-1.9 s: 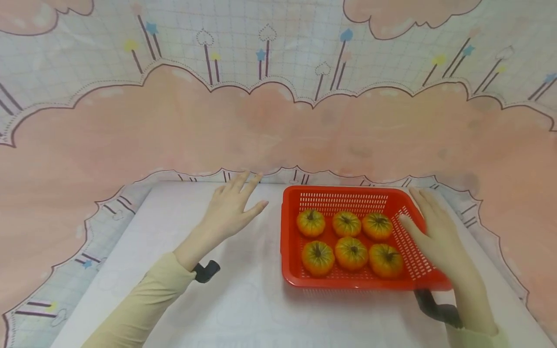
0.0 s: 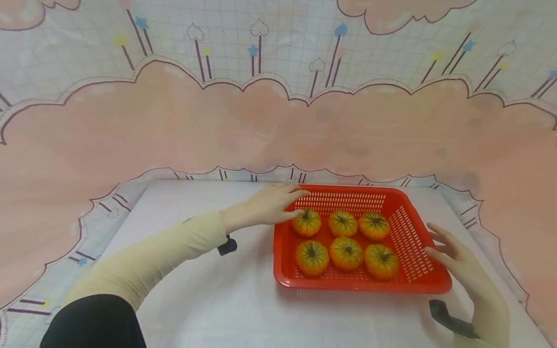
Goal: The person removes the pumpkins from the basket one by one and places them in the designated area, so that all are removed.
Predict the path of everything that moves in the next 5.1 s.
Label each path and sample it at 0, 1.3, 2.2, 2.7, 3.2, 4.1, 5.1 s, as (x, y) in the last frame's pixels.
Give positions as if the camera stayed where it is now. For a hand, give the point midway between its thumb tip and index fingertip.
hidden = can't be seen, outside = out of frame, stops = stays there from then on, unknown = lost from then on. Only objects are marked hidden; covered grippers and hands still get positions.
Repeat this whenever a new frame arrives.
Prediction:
small orange pumpkin: (306, 223) (308, 224) (308, 226) (309, 224) (310, 219) (300, 205) (269, 199)
left hand: (300, 203) (308, 222) (306, 226) (307, 224) (308, 220) (297, 206) (267, 198)

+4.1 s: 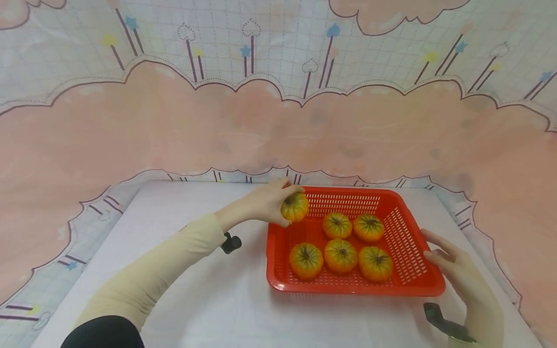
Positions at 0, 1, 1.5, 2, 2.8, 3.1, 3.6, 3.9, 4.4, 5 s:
small orange pumpkin: (294, 207) (262, 203) (253, 206) (253, 212) (249, 217) stops
left hand: (291, 208) (261, 200) (250, 205) (251, 210) (247, 216) (246, 215) (246, 214) (246, 209) (249, 198) (262, 188)

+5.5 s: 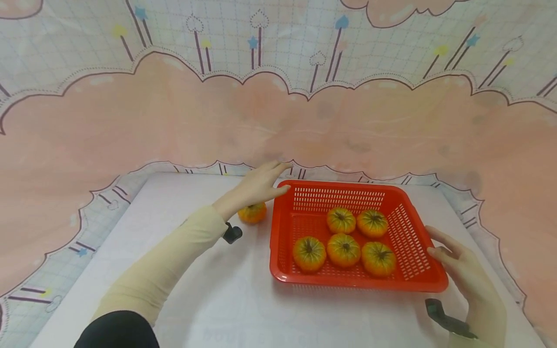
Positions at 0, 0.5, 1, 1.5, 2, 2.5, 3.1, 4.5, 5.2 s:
small orange pumpkin: (340, 221) (340, 221) (340, 221) (340, 221) (340, 221) (340, 221) (343, 223) (345, 217) (338, 205)
left hand: (285, 176) (308, 177) (326, 183) (341, 189) (344, 205) (341, 217) (338, 222) (340, 218) (334, 205)

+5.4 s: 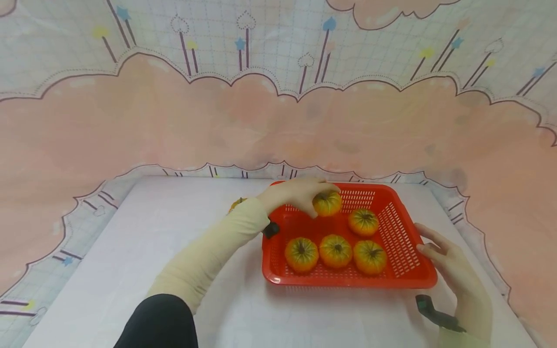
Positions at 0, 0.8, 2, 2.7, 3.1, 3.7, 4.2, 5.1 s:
small orange pumpkin: (326, 202) (305, 196) (249, 195) (221, 203) (214, 208) (212, 210) stops
left hand: (322, 203) (302, 197) (247, 195) (219, 203) (211, 206) (209, 209) (211, 211) (213, 205)

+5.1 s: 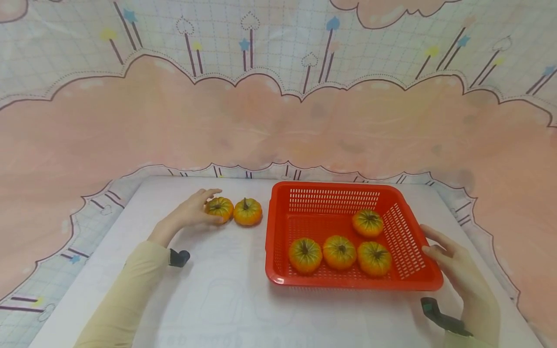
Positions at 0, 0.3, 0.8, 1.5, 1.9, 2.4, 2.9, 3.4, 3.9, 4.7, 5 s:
left hand: (217, 205) (218, 199) (224, 189) (243, 178) (255, 175) (277, 172) (301, 174) (323, 180) (343, 186) (367, 198) (372, 206)

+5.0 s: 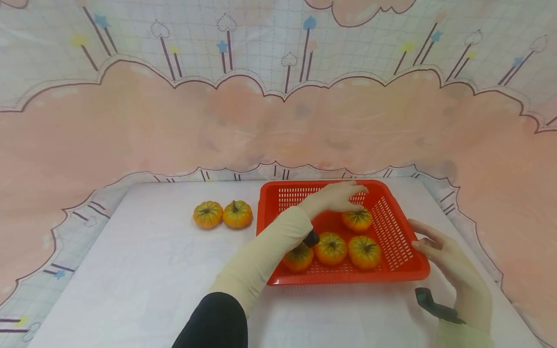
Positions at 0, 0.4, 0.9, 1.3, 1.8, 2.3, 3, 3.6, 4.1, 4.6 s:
small orange pumpkin: (357, 218) (357, 218) (359, 220) (359, 220) (360, 221) (360, 219) (365, 212) (355, 207) (342, 205) (328, 208)
left hand: (360, 201) (362, 210) (358, 218) (356, 220) (356, 222) (356, 219) (362, 212) (352, 206) (338, 205) (326, 207)

